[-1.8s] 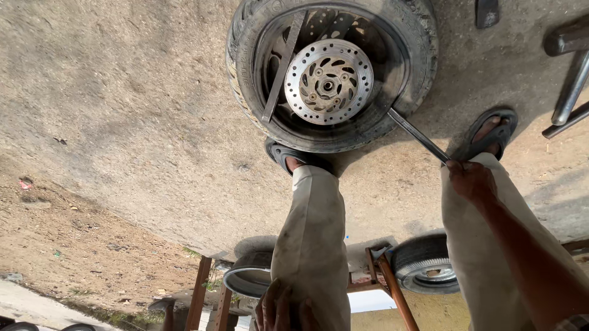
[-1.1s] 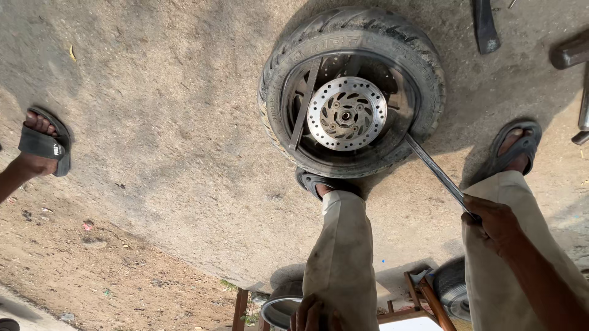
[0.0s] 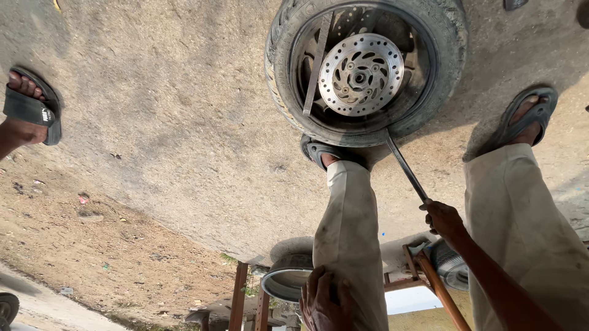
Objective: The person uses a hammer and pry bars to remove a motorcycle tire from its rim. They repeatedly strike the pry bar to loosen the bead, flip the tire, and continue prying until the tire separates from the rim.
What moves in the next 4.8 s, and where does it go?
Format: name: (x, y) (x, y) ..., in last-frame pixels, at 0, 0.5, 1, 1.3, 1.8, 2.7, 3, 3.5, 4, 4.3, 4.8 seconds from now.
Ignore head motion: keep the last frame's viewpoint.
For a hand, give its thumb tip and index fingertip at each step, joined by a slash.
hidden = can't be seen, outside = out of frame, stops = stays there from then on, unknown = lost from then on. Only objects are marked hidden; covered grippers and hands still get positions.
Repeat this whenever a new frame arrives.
motorcycle wheel with tire and brake disc: (364, 63) (364, 63) (364, 63) (364, 63) (364, 63) (364, 63) (374, 53) (378, 38) (360, 41) (380, 35) (407, 12)
shiny steel pry bar: (408, 173) (399, 160) (397, 164) (359, 122) (375, 184) (368, 168) (404, 155) (461, 98) (434, 102) (418, 104) (427, 127)
left hand: (343, 282)/(327, 274) (337, 286)/(322, 279) (339, 276)/(327, 269) (340, 277)/(328, 267) (341, 278)/(330, 269) (331, 275)/(317, 266) (332, 268)/(322, 262) (327, 265)/(319, 259) (330, 262)/(322, 258) (332, 256)/(325, 252) (341, 237)/(329, 227)
right hand: (426, 200)/(420, 210) (414, 188)/(410, 206) (409, 176)/(390, 187) (363, 121)/(362, 125) (381, 207)/(375, 211) (375, 186)/(367, 207) (411, 179)/(413, 161) (481, 125)/(472, 99) (393, 107)/(393, 98) (415, 145)/(412, 115) (435, 159)/(431, 162)

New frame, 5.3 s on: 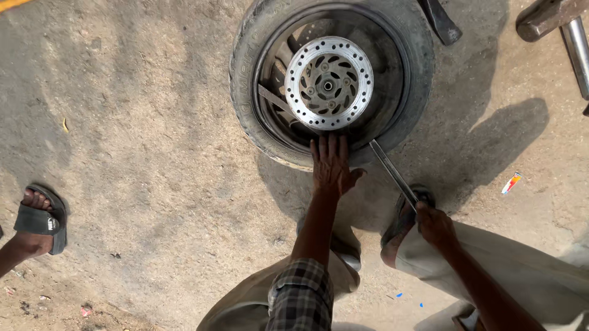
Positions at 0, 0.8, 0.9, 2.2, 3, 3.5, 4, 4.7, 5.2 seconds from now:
motorcycle wheel with tire and brake disc: (331, 78) (313, 61) (321, 73) (325, 71) (328, 41) (317, 48) (323, 45) (313, 37) (315, 34)
shiny steel pry bar: (396, 176) (371, 156) (379, 165) (402, 174) (412, 105) (467, 157) (413, 165) (350, 153) (347, 152)
left hand: (366, 171)/(340, 133) (361, 151)/(327, 116) (361, 153)/(329, 116) (359, 160)/(332, 121) (367, 145)/(339, 101) (378, 139)/(346, 101) (397, 164)/(403, 135) (323, 133)/(305, 101) (326, 128)/(313, 105)
right hand: (421, 203)/(421, 222) (394, 186)/(394, 194) (398, 186)/(396, 188) (422, 178)/(430, 160) (492, 25)/(447, 54) (565, 171)/(536, 150) (483, 170)/(460, 162) (370, 187)/(368, 202) (359, 181)/(362, 202)

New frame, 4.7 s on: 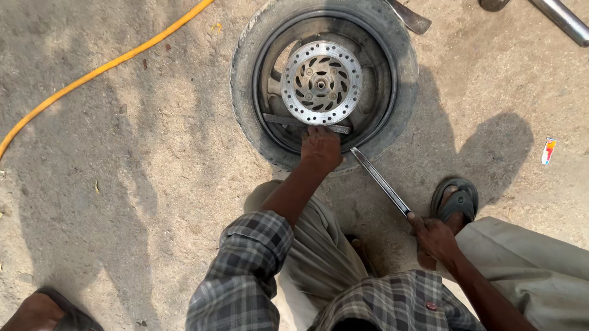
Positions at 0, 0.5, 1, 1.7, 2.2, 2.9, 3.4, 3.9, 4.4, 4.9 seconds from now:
motorcycle wheel with tire and brake disc: (323, 83) (328, 84) (332, 75) (339, 77) (338, 60) (330, 67) (318, 74) (311, 83) (324, 64) (334, 61)
shiny steel pry bar: (382, 183) (381, 185) (393, 184) (378, 134) (335, 96) (417, 51) (470, 36) (432, 49) stops
left hand: (345, 159)/(326, 136) (351, 160)/(337, 142) (355, 158)/(338, 136) (365, 161)/(343, 134) (361, 141)/(332, 122) (342, 149)/(336, 126) (341, 156)/(330, 135) (331, 168)/(325, 142) (344, 147)/(337, 129) (345, 141)/(340, 132)
right hand: (411, 216)/(415, 237) (401, 215)/(409, 239) (414, 221)/(411, 194) (405, 135)/(407, 131) (335, 78)/(330, 67) (466, 49)/(465, 48) (506, 73)/(505, 73) (431, 26)/(434, 24) (348, 120)/(340, 114) (354, 117)/(348, 110)

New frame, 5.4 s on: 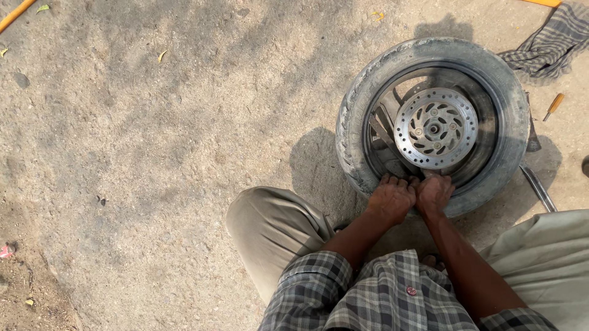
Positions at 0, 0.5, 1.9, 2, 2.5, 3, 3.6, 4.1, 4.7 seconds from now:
motorcycle wheel with tire and brake disc: (433, 127) (438, 123) (437, 126) (436, 125) (433, 121) (432, 119) (432, 116) (420, 110) (410, 110)
flat dark tire lever: (390, 144) (390, 144) (390, 144) (390, 144) (390, 144) (390, 144) (386, 140) (381, 145) (373, 143)
left hand: (400, 205)/(407, 186) (401, 200)/(401, 190) (380, 142)/(331, 110) (379, 139)/(330, 108) (374, 139)/(329, 110) (373, 137)/(328, 110) (372, 134)/(330, 104) (365, 137)/(323, 110) (360, 139)/(316, 115)
right hand: (417, 172)/(426, 169) (416, 177)/(425, 181) (415, 179)/(422, 182) (415, 178)/(422, 181) (414, 174)/(420, 180) (413, 177)/(420, 180) (416, 177)/(424, 181) (423, 173)/(438, 168) (423, 172)/(436, 170)

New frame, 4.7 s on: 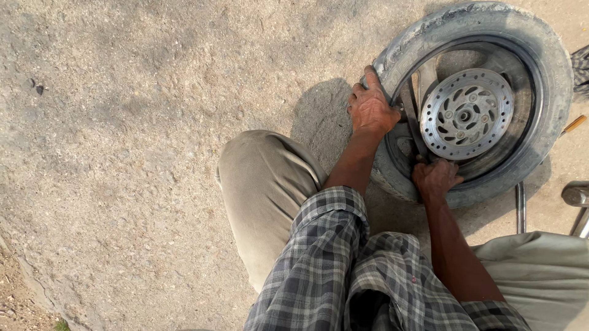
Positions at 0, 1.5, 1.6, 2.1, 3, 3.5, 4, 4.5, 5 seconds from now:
motorcycle wheel with tire and brake disc: (469, 107) (461, 120) (461, 126) (460, 125) (482, 125) (532, 115) (538, 85) (568, 72) (567, 28)
flat dark tire lever: (413, 124) (427, 148) (444, 172) outside outside outside outside outside outside
left hand: (398, 113)/(363, 65) (400, 109)/(379, 51) (398, 110)/(381, 51) (392, 198)/(416, 177) (473, 193)/(422, 153) outside/(524, 33) outside outside outside
right hand: (419, 166)/(430, 167) (414, 189)/(417, 196) (432, 208)/(429, 215) outside/(579, 240) outside outside outside outside outside

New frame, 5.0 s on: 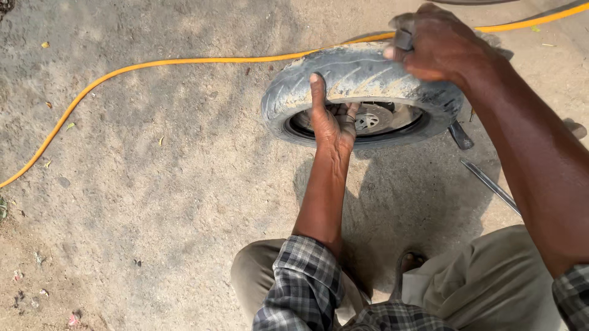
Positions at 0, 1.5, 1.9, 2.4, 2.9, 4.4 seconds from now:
motorcycle wheel with tire and brake disc: (361, 97) (361, 82) (342, 73) (342, 89) (349, 83) (352, 78)
flat dark tire lever: (404, 40) outside (362, 5) (363, 27) (364, 48) (403, 41)
left hand: (313, 79)/(331, 79) (342, 88)/(329, 90) (329, 86)/(314, 86) (341, 94)/(340, 95) (339, 88)/(343, 90) (346, 86)/(346, 80)
right hand: (389, 58)/(399, 39) outside outside outside (366, 24)/(369, 32) (439, 25)/(441, 9)

